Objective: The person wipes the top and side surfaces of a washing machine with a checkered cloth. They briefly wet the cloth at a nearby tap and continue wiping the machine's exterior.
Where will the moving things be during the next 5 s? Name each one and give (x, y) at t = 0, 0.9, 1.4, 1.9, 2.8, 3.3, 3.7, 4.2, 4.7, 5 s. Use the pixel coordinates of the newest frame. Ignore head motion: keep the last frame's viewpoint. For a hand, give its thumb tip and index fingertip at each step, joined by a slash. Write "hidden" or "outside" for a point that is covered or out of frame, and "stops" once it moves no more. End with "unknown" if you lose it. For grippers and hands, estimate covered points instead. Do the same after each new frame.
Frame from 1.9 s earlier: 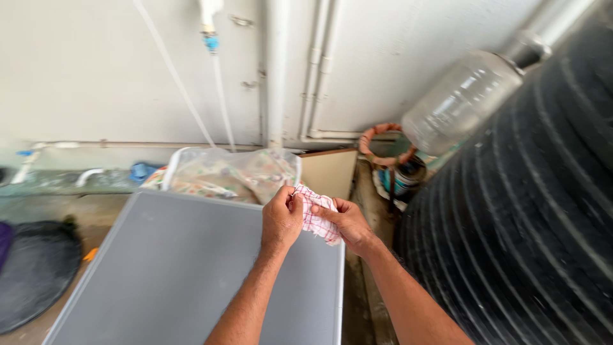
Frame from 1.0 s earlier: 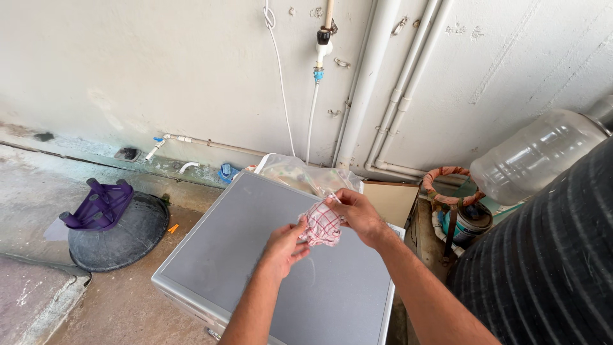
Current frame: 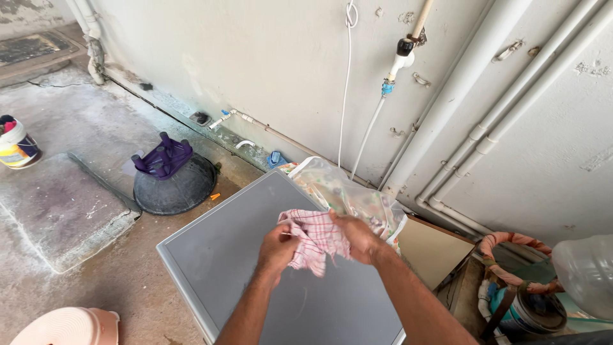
red and white checkered cloth: (311, 239) (321, 241) (324, 235) (311, 211) (318, 221) (352, 277) (336, 267) (235, 249) (213, 232) (259, 234)
left hand: (298, 235)/(297, 232) (316, 200)/(316, 219) (257, 246)/(245, 240) (265, 260)/(248, 250) (261, 261)/(244, 251) (264, 261)/(250, 251) (252, 257)/(242, 246) (184, 224)/(188, 235) (187, 221)/(188, 224) (217, 235)/(218, 223)
right hand: (333, 210)/(325, 220) (339, 208)/(318, 220) (316, 232)/(319, 209) (296, 211)/(300, 187) (307, 216)/(315, 196) (337, 267)/(353, 244) (317, 263)/(333, 242) (208, 263)/(225, 238) (192, 222)/(203, 206) (249, 224)/(262, 207)

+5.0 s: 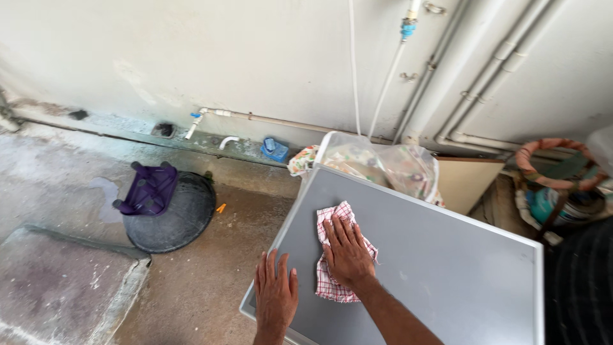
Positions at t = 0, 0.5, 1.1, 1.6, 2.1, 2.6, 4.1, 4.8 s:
red and white checkered cloth: (340, 252) (385, 339) outside (487, 313) (488, 278) (460, 274) outside (486, 294)
left hand: (293, 272)/(284, 257) (364, 329)/(359, 303) outside/(456, 324) (498, 298)/(496, 274) (540, 263)/(541, 241) (541, 260)/(541, 238) (557, 329)/(561, 315) (557, 264)/(556, 248)
right hand: (325, 246)/(326, 221) outside/(368, 314) outside/(481, 339) (513, 291)/(500, 283) (503, 261)/(492, 247) (469, 259)/(459, 254) outside/(480, 342) (496, 275)/(478, 264)

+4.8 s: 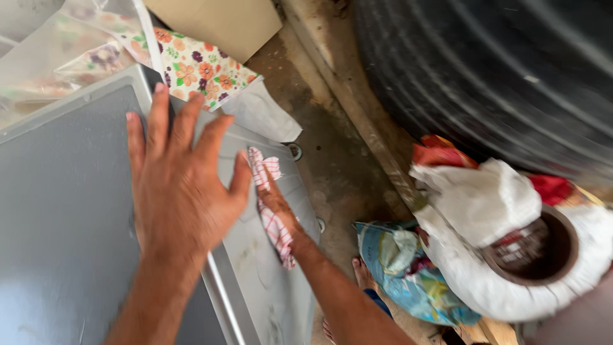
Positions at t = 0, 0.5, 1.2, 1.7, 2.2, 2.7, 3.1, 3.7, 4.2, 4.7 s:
red and white checkered cloth: (270, 208) (288, 201) (260, 216) outside outside outside outside outside outside (17, 297)
left hand: (239, 154)/(225, 121) (228, 176)/(216, 132) (137, 229)/(97, 192) outside outside outside outside outside outside outside/(2, 338)
right hand: (255, 182)/(253, 166) (262, 176)/(254, 173) (241, 180)/(222, 160) outside outside outside outside outside outside (6, 310)/(25, 302)

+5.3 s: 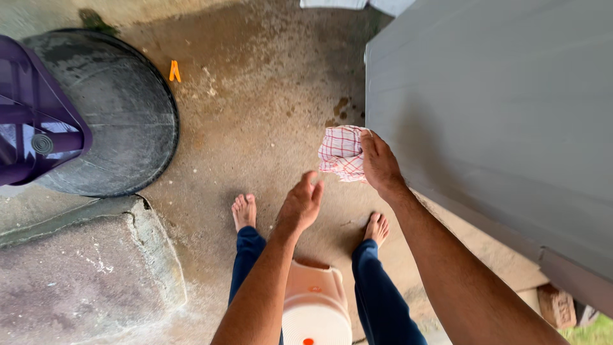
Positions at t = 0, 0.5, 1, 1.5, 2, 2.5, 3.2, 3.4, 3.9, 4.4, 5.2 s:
red and white checkered cloth: (344, 153) (444, 139) outside outside (598, 145) (484, 124) (413, 74) (388, 54) (396, 50) (612, 99) (457, 26)
left hand: (321, 183)/(312, 172) (413, 150)/(397, 120) (602, 217)/outside outside (550, 158)/(598, 66) (464, 119)/(477, 60) (408, 53)/(403, 46) (384, 42)/(380, 34) (393, 31)/(399, 22) outside (424, 51)/(447, 15)
right hand: (364, 130)/(357, 137) (458, 133)/(460, 127) outside outside outside (503, 89)/(486, 72) (430, 57)/(427, 41) (397, 50)/(397, 33) (416, 40)/(410, 29) outside (441, 69)/(450, 30)

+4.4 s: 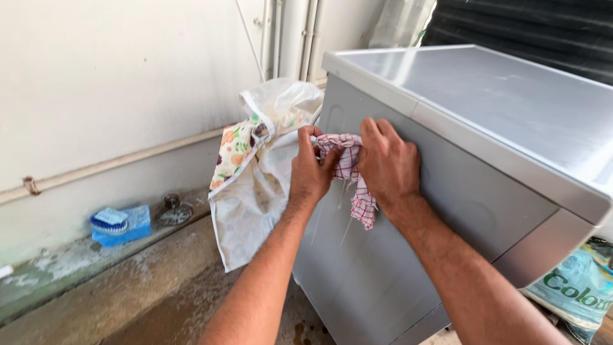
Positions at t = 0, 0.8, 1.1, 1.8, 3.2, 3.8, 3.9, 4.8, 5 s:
red and white checkered cloth: (349, 171) (304, 207) (289, 243) (288, 285) (330, 185) (323, 199) (319, 205) (305, 245) (308, 240)
left hand: (339, 146)/(320, 137) (295, 230)/(297, 206) (286, 268)/(286, 245) (269, 328)/(278, 323) (327, 209)/(322, 182) (320, 233)/(316, 196) (314, 236)/(311, 202) (308, 265)/(304, 246) (313, 258)/(302, 234)
right hand: (367, 143)/(367, 140) (310, 234)/(299, 209) (297, 269)/(286, 246) (300, 310)/(288, 289) (337, 219)/(330, 190) (337, 238)/(326, 207) (336, 246)/(324, 217) (322, 282)/(316, 260) (330, 283)/(326, 266)

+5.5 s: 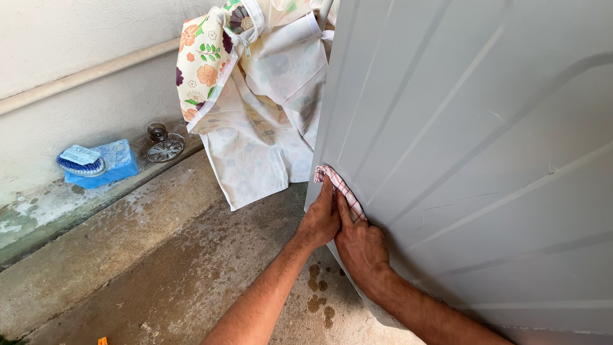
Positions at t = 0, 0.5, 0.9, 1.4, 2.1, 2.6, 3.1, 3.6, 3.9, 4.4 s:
red and white checkered cloth: (338, 189) (333, 166) (326, 193) (329, 180) (333, 207) (327, 173) (322, 166) (304, 181) (305, 201) (309, 218)
left hand: (338, 203)/(325, 170) (334, 182)/(320, 151) (326, 204)/(317, 186) (322, 183)/(322, 176) (330, 224)/(327, 195) (314, 190)/(320, 168) (301, 187)/(298, 163) (287, 251)/(293, 238) (308, 272)/(299, 256) (305, 295)/(305, 265)
right hand: (361, 237)/(357, 218) (349, 213)/(349, 194) (346, 233)/(341, 217) (337, 205)/(325, 188) (348, 215)/(341, 192) (340, 217)/(329, 193) (333, 212)/(327, 185) (314, 219)/(304, 193) (315, 232)/(305, 209) (323, 254)/(315, 232)

